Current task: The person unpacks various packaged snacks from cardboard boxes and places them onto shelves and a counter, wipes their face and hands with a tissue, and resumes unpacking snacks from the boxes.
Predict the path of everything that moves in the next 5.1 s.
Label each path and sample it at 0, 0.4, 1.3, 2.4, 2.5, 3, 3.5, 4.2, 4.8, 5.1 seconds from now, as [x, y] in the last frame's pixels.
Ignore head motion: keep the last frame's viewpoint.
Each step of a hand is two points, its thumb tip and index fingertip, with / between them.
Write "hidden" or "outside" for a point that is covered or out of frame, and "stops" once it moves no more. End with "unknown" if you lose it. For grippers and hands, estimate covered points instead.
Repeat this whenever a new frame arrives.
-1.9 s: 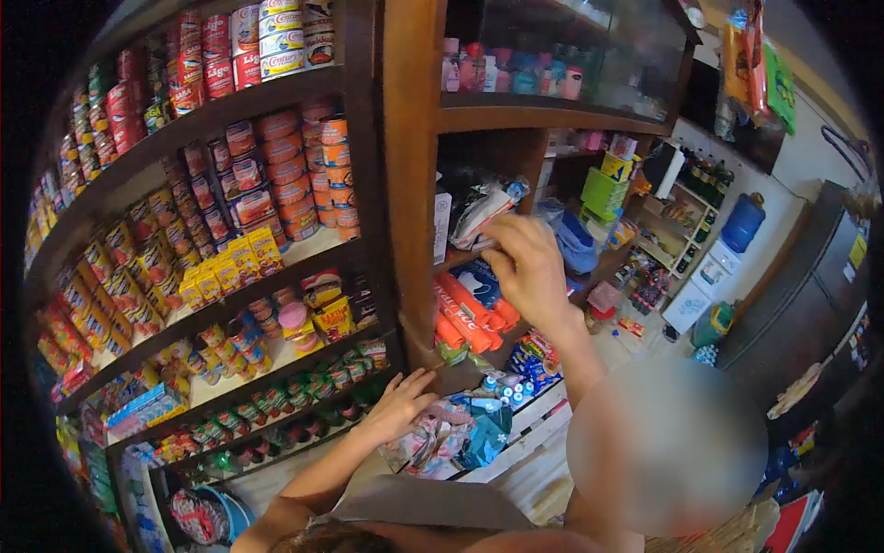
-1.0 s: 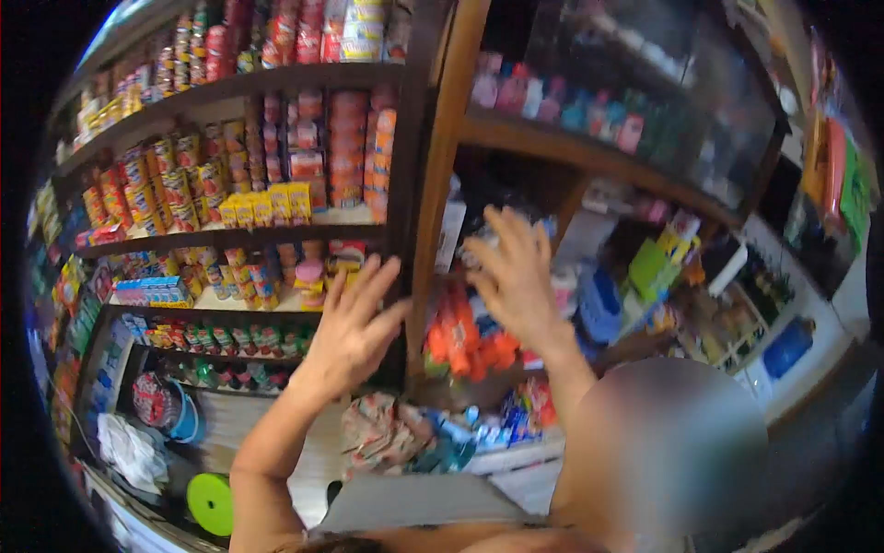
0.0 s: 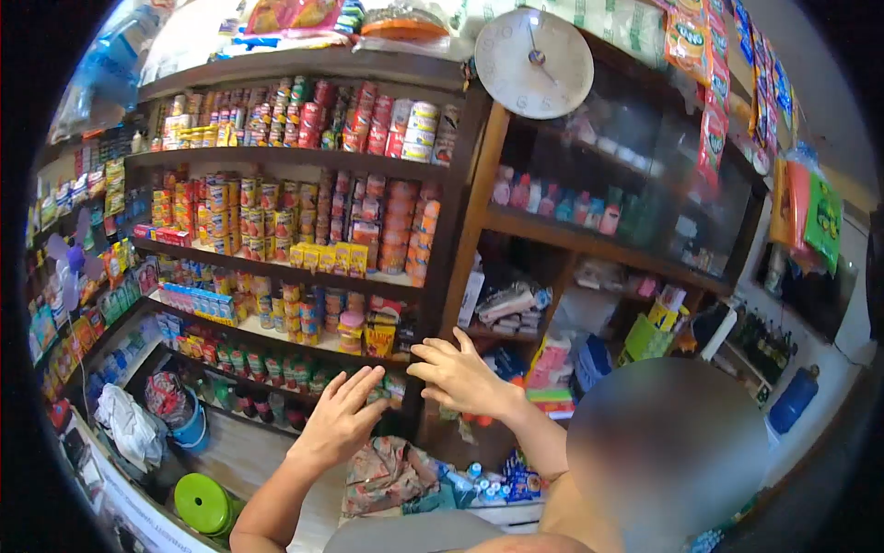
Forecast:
left hand: [372, 421]/[384, 404] [360, 443]/[368, 431] [511, 479]/[511, 467] outside outside outside outside outside outside outside
right hand: [427, 393]/[414, 369] [429, 425]/[413, 403] [560, 438]/[548, 428] [447, 542]/[429, 548] [435, 551]/outside outside outside outside outside outside

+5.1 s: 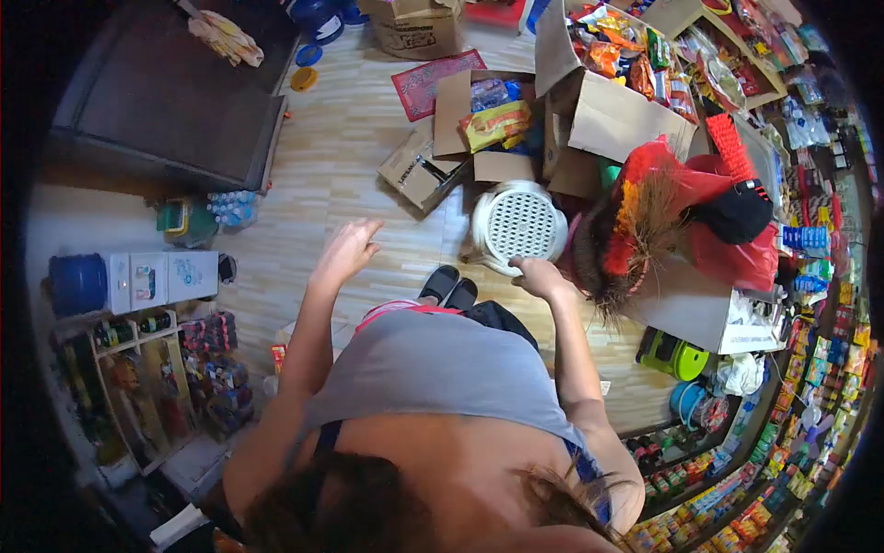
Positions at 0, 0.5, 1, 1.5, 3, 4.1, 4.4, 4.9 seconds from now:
left hand: [376, 246]/[380, 223] [385, 211]/[391, 190] [325, 147]/[333, 131] [317, 137]/[328, 117] [319, 162]/[330, 145] [379, 147]/[397, 137] [372, 130]/[389, 127] [340, 97]/[358, 95]
right hand: [515, 283]/[513, 264] [505, 263]/[504, 246] [420, 198]/[423, 181] [416, 188]/[419, 175] [406, 201]/[410, 184] [461, 195]/[461, 188] [439, 207]/[445, 199] [376, 186]/[381, 182]

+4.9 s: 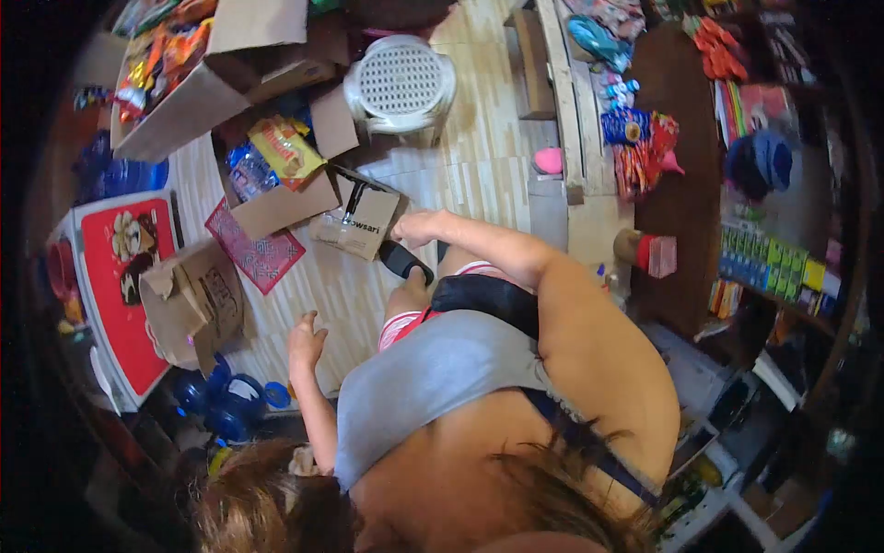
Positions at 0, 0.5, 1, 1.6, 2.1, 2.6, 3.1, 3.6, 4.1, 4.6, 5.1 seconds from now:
yellow and orange Hansel biscuit pack: [286, 149] [286, 149] [286, 149] [286, 149] [289, 151] [288, 146] [339, 170] [486, 166] [587, 208] [599, 212] [599, 216]
blue Combi snack pack: hidden hidden hidden hidden hidden hidden [290, 177] [290, 177] [293, 152] [266, 160] [360, 175]
left hand: [322, 331]/[312, 311] [396, 279]/[396, 255] [388, 219]/[395, 201] [388, 184]/[390, 175] [284, 157]/[273, 161] [297, 160]/[283, 161] [346, 198]/[322, 187] [351, 163]/[347, 150] [289, 152]/[282, 149] [259, 180]/[250, 174] [349, 188]/[347, 176]
right hand: [413, 241]/[405, 239] [498, 227]/[492, 225] [481, 233]/[475, 225] [406, 137]/[406, 122] [414, 138]/[404, 124] [405, 143]/[403, 126] [392, 192]/[384, 164] [491, 188]/[490, 168] [592, 214]/[596, 209] [602, 218]/[612, 223] [621, 229]/[622, 228]

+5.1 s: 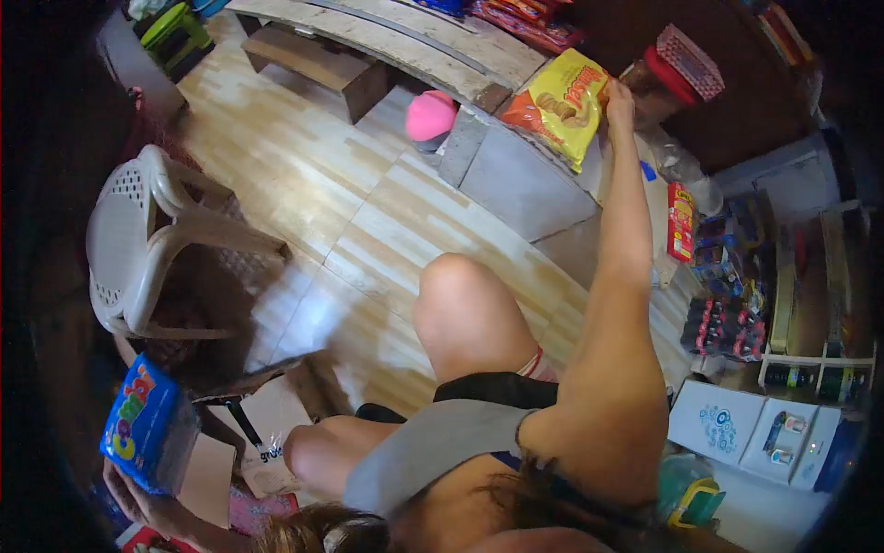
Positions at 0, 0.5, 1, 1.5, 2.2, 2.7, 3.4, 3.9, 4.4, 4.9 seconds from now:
yellow and orange Hansel biscuit pack: [562, 105] [561, 108] [562, 110] [576, 75] [585, 83] stops
blue Combi snack pack: [149, 423] [189, 330] [237, 297] [246, 292] [230, 262] [225, 347] [237, 345] [205, 322] [306, 247] [384, 145]
left hand: [120, 472]/[110, 453] [136, 359]/[136, 343] [171, 323]/[176, 314] [179, 318]/[185, 315] [192, 261]/[202, 255] [240, 353]/[218, 309] [236, 398]/[226, 391] [239, 340]/[170, 288] [304, 303]/[260, 213] [325, 274]/[299, 217]
right hand: [609, 79]/[607, 82] [621, 82]/[636, 64] [582, 86]/[605, 76] [555, 95]/[568, 63] [376, 224]/[332, 153] [264, 316]/[249, 277] [259, 315]/[251, 292] [258, 292]/[247, 215] [345, 266]/[298, 182] [419, 165]/[422, 83]

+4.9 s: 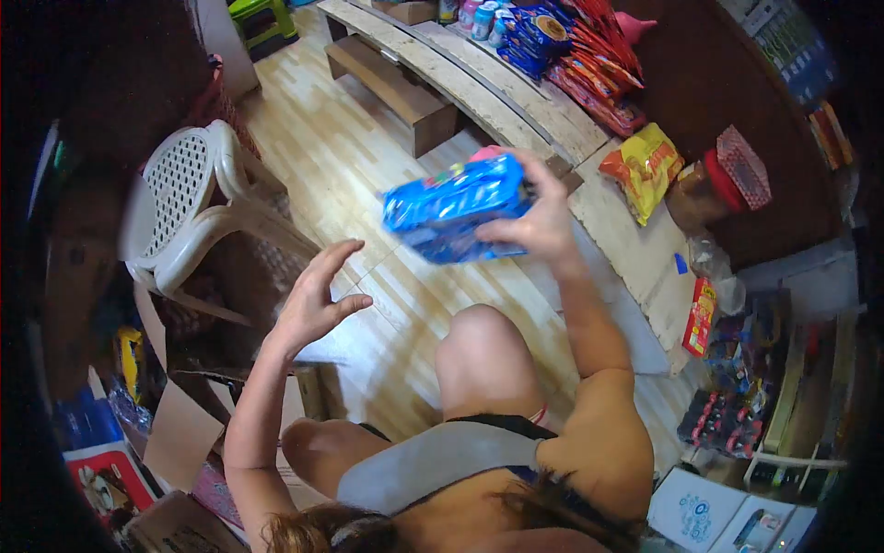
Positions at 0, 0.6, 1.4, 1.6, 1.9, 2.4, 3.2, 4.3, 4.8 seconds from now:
blue Combi snack pack: [457, 207] [483, 48] [484, 54] stops
yellow and blue Hansel crackers pack: [130, 359] [130, 359] [130, 359] [130, 359] [130, 359] [124, 360] [208, 374] [626, 153] [655, 139]
left hand: [371, 303]/[359, 244] [354, 341]/[351, 303] [217, 373]/[210, 360] [173, 410]/[168, 399] [151, 389]/[127, 377] [130, 375]/[119, 367] [181, 429]/[152, 361] [349, 149]/[354, 157] [393, 209]/[394, 207]
right hand: [481, 229]/[499, 153] [500, 65]/[514, 37] [497, 79]/[492, 58] [420, 136]/[400, 116] [358, 272]/[332, 271] [358, 335]/[343, 331] [259, 402]/[201, 339] [652, 201]/[692, 165] [648, 145]/[657, 124]

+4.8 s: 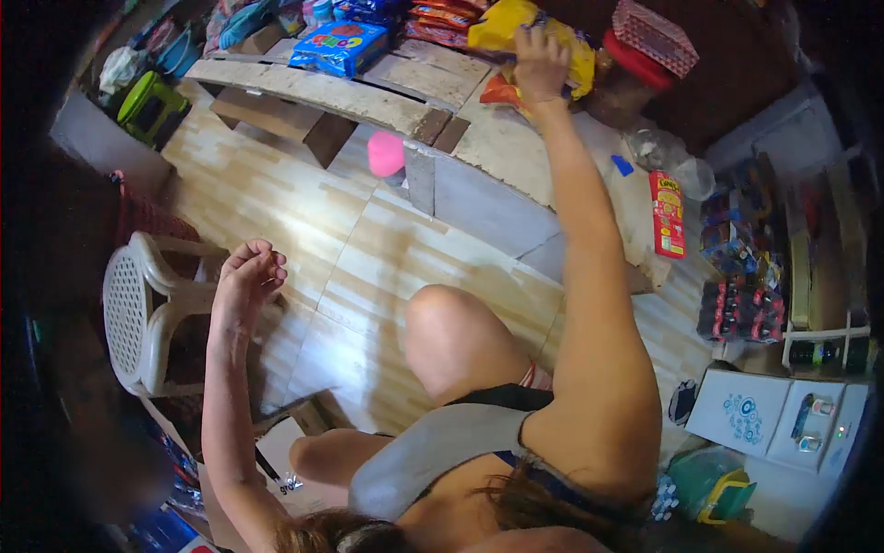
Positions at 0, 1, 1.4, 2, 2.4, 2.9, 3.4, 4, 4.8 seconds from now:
small blue packet: [622, 165] [622, 165] [622, 165] [594, 160] [592, 151] [401, 165] [339, 252] hidden hidden
small jar with pink lid: [387, 156] [387, 156] [387, 156] [387, 156] [396, 155] [380, 177] [333, 285] [320, 308] [355, 311]
left hand: [265, 252]/[266, 248] [349, 186]/[350, 182] [359, 208]/[360, 204] [364, 211]/[363, 199] [397, 165]/[393, 152] [374, 198]/[371, 148] [329, 305]/[298, 266] [303, 297]/[307, 308] [355, 335]/[346, 280]
right hand: [524, 54]/[522, 28] [652, 170]/[661, 142] [655, 155]/[655, 135] [601, 165]/[601, 158] [598, 166]/[592, 152] [419, 184]/[402, 172] [369, 306]/[341, 252] [344, 327]/[318, 279] [372, 323]/[358, 277]

